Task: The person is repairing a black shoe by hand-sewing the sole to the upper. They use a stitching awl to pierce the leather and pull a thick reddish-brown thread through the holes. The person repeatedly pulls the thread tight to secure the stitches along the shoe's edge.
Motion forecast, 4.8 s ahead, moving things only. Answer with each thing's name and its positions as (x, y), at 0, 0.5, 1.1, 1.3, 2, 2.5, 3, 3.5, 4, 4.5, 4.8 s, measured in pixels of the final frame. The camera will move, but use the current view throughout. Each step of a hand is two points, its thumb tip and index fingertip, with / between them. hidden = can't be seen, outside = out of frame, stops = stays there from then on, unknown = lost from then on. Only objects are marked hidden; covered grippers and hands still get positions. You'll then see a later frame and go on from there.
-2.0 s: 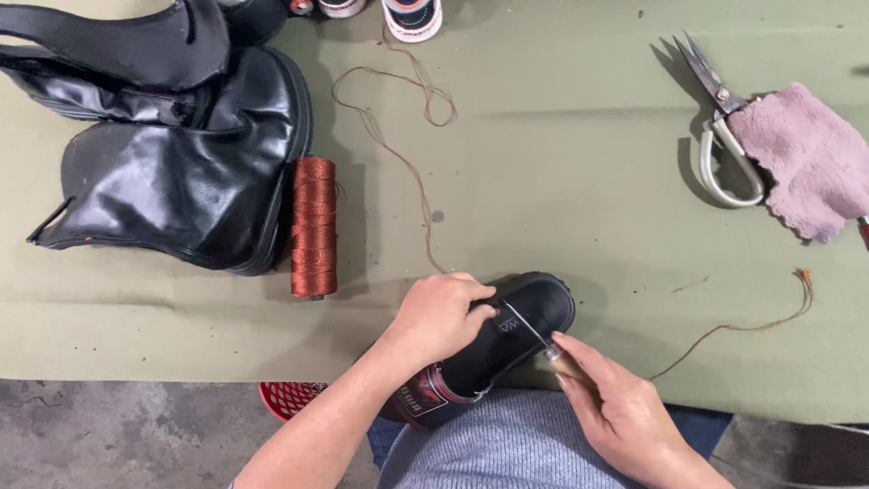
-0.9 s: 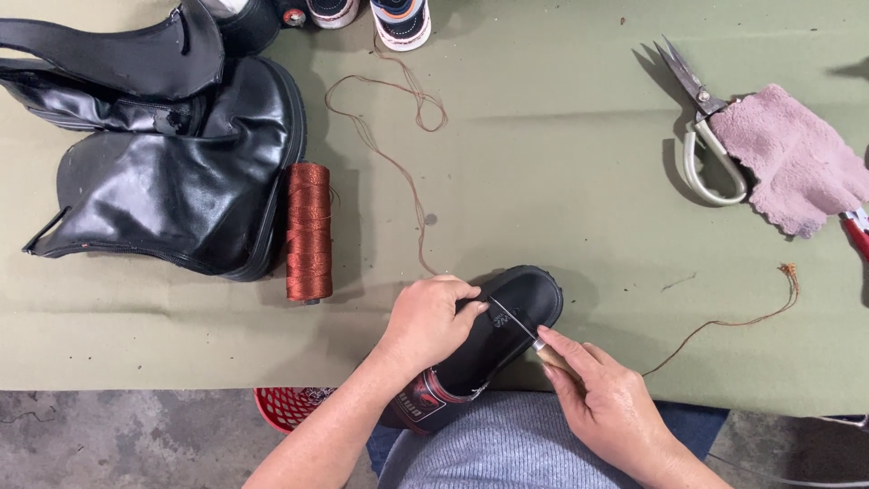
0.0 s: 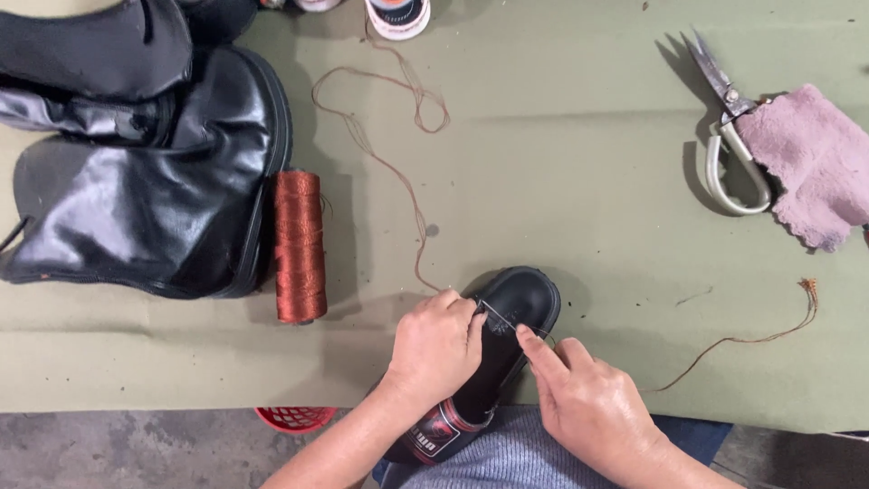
black slide sandal: (483, 364) (485, 365) (483, 366) (485, 364) (465, 369) (466, 366) (469, 365) (473, 368) (475, 367) (478, 372) (456, 350)
wooden-handled stitching awl: (531, 345) (540, 347) (527, 355) (530, 346) (544, 368) (545, 372) (545, 372) (546, 372) (545, 373) (543, 379) (578, 409)
long reddish-brown thread: (422, 278) (422, 278) (422, 278) (422, 278) (423, 266) (435, 245) (441, 250) (464, 258) (442, 237) (453, 274) (492, 316)
left hand: (479, 316)/(466, 327) (479, 315)/(467, 328) (475, 315)/(466, 327) (479, 314)/(468, 327) (475, 305)/(478, 315) (500, 287)/(494, 297) (495, 286)/(490, 297) (484, 293)/(484, 307) (452, 295)/(453, 262) (495, 334)/(485, 302) (454, 310)/(435, 295)
right hand: (542, 369)/(523, 329) (544, 348)/(524, 326) (532, 360)/(518, 327) (534, 350)/(522, 319) (549, 375)/(541, 335) (548, 376)/(540, 336) (550, 376)/(542, 337) (561, 375)/(541, 340) (558, 375)/(537, 341) (556, 383)/(535, 347) (592, 417)/(566, 382)

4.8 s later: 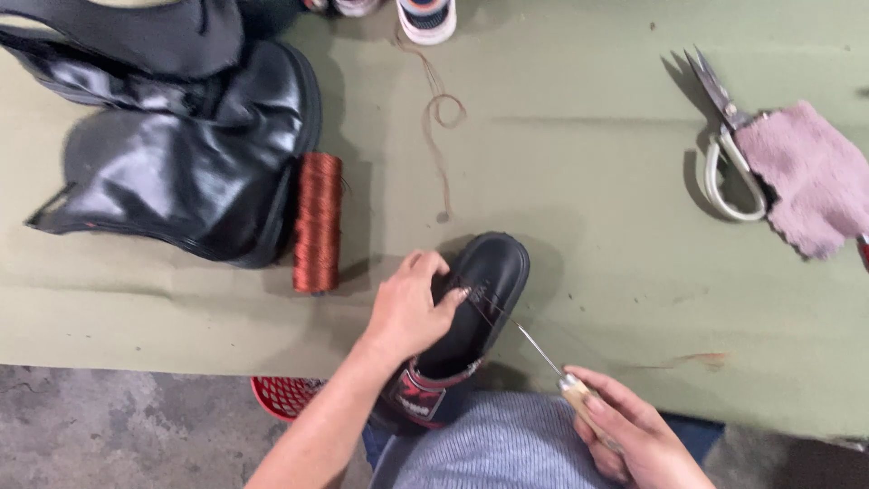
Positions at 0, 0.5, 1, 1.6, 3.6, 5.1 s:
black slide sandal: (459, 333) (454, 335) (445, 339) (438, 340) (442, 332) (446, 333)
wooden-handled stitching awl: (573, 388) (594, 345) (590, 278) (608, 280) stops
long reddish-brown thread: (496, 307) (479, 317) (470, 309) (476, 310) (490, 233) (466, 244)
left hand: (460, 292)/(443, 278) (455, 295)/(462, 268) (437, 303)/(444, 312) (466, 294)/(464, 299) (461, 256)/(427, 287) (466, 261)/(471, 262)
right hand: (587, 403)/(564, 372) (601, 370)/(596, 327) (547, 319)/(550, 297) (485, 334)/(486, 332) (575, 305)/(588, 276) (492, 279)/(493, 259)

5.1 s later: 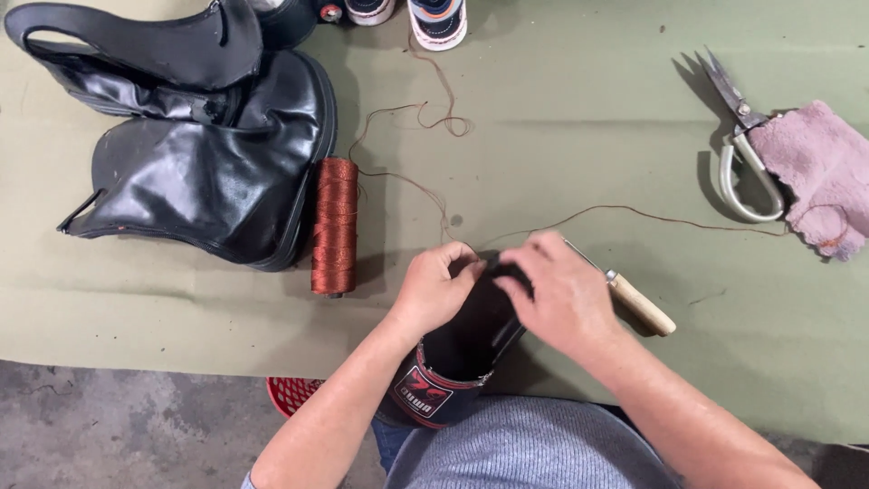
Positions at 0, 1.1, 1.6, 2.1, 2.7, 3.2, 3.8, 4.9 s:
wooden-handled stitching awl: (623, 288) (623, 288) (623, 288) (623, 288) (623, 288) (623, 288) (623, 288) (569, 323)
long reddish-brown thread: (478, 249) (501, 280) (508, 283) (497, 294) (496, 297) (490, 296) (459, 242) (462, 256)
left hand: (478, 265)/(483, 267) (478, 259)/(479, 264) (480, 259)/(480, 265) (480, 259)/(479, 264) (475, 258)/(476, 267) (468, 255)/(467, 266) (470, 253)/(467, 266) (478, 297)/(483, 284)
right hand: (504, 283)/(505, 263) (548, 268)/(560, 274) (551, 278)/(555, 253) (544, 317)/(545, 333) (526, 309)/(523, 331) (521, 309)/(517, 329) (582, 327)/(575, 339) (577, 351)/(574, 325)

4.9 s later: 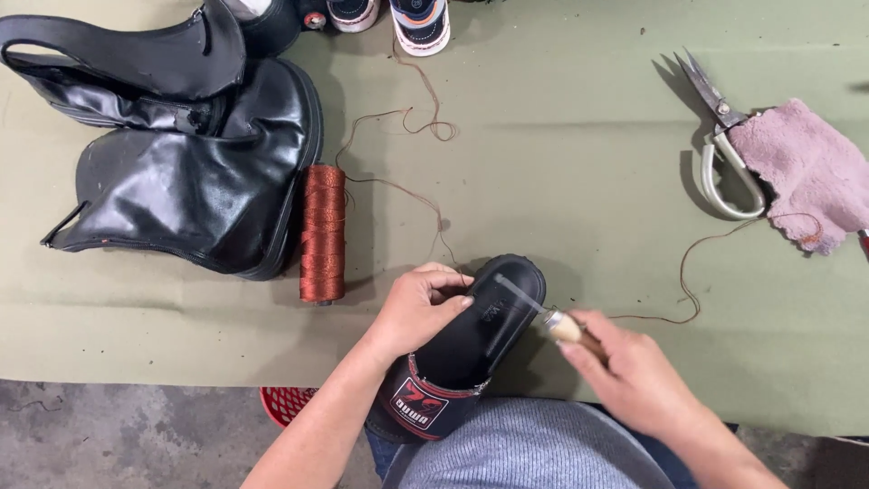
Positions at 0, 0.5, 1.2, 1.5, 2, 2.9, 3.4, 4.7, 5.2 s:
wooden-handled stitching awl: (558, 323) (542, 329) (540, 329) (537, 332) (521, 320) stops
long reddish-brown thread: (452, 258) (449, 262) (449, 261) (446, 260) (444, 259) (434, 255) (438, 228) (470, 272) (470, 276)
left hand: (470, 299)/(474, 286) (471, 299)/(473, 293) (471, 299)/(474, 292) (470, 299)/(471, 296) (467, 296)/(472, 298) (468, 282)/(467, 292) (484, 262)/(478, 273) (475, 253)/(470, 266) (471, 257)/(462, 270)
right hand: (568, 350)/(565, 325) (551, 348)/(542, 313) (547, 347)/(541, 313) (545, 351)/(531, 309) (532, 349)/(517, 311) (528, 337)/(511, 308) (532, 335)/(515, 304) stops

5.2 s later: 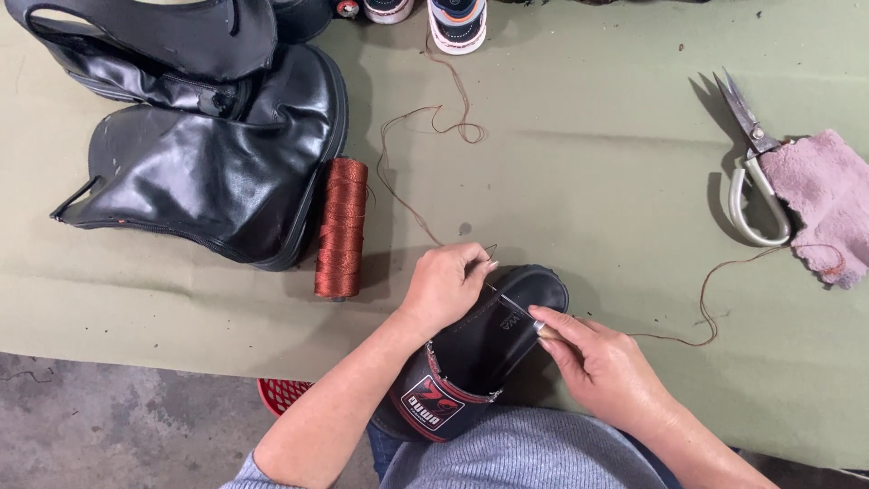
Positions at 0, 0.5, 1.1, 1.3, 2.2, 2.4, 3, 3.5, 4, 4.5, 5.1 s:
black slide sandal: (474, 352) (474, 354) (476, 354) (479, 354) (488, 363) (489, 362) (490, 363) (492, 367) (499, 369) (494, 367) (488, 367)
wooden-handled stitching awl: (545, 330) (547, 330) (549, 332) (549, 334) (546, 354) (549, 360) (553, 365) (555, 371) (564, 377) (572, 387) (572, 376)
long reddish-brown thread: (487, 281) (490, 252) (477, 238) (483, 261) (467, 270) (468, 266) (467, 265) (466, 266) (469, 264) (489, 275) (490, 278)
left hand: (490, 262)/(480, 275) (487, 263)/(479, 276) (491, 298)/(495, 256) (501, 311)/(488, 292) (499, 312)/(477, 316) (500, 314)/(479, 314) (502, 318)/(484, 313) (505, 321)/(490, 314) (508, 325)/(486, 301) (505, 322)/(485, 299) (509, 321)/(501, 301)
right hand: (548, 343)/(533, 311) (552, 338)/(533, 314) (559, 336)/(534, 315) (558, 337)/(533, 315) (554, 381)/(544, 335) (558, 383)/(545, 341) (560, 389)/(551, 345) (561, 395)/(554, 350) (579, 385)/(555, 359) (587, 409)/(569, 367) (579, 396)/(567, 353)

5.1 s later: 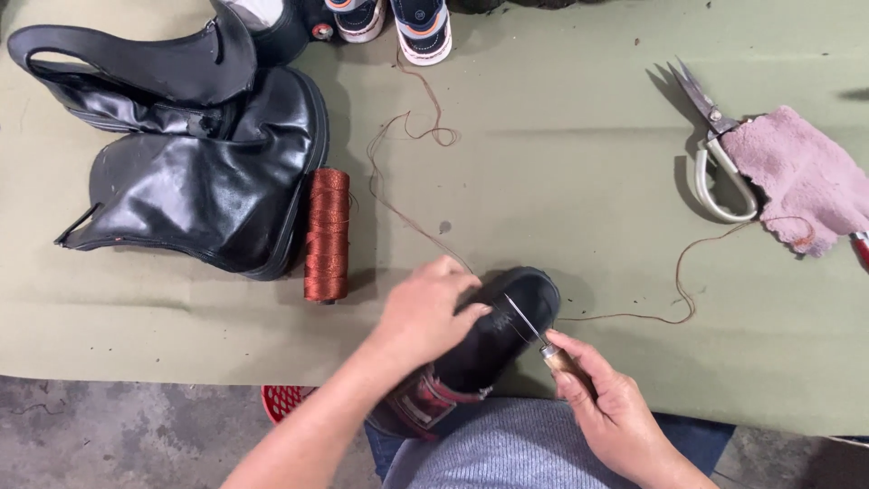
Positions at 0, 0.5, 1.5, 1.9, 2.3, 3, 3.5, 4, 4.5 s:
black slide sandal: (471, 353) (479, 350) (476, 351) (477, 348) (476, 348) (485, 354) (473, 346) (464, 342) (459, 341)
wooden-handled stitching awl: (553, 356) (541, 345) (543, 346) (541, 338) (556, 336) (579, 344) (552, 327) (544, 323) (537, 335)
long reddish-brown thread: (468, 269) (479, 273) (498, 289) (491, 285) (501, 288) (509, 292) (496, 288) (481, 276) (478, 295)
left hand: (488, 307)/(480, 289) (498, 300)/(497, 297) (493, 290)/(499, 295) (488, 292)/(491, 301) (489, 299)/(491, 309) (513, 308)/(506, 302) (495, 289)/(496, 287) (477, 278)/(483, 278) (482, 285)/(476, 294)
right hand: (560, 374)/(547, 335) (551, 364)/(539, 324) (551, 365)/(539, 323) (549, 356)/(538, 318) (568, 357)/(552, 323) (598, 364)/(572, 325) (568, 347)/(544, 310) (558, 342)/(538, 305) (552, 355)/(531, 317)

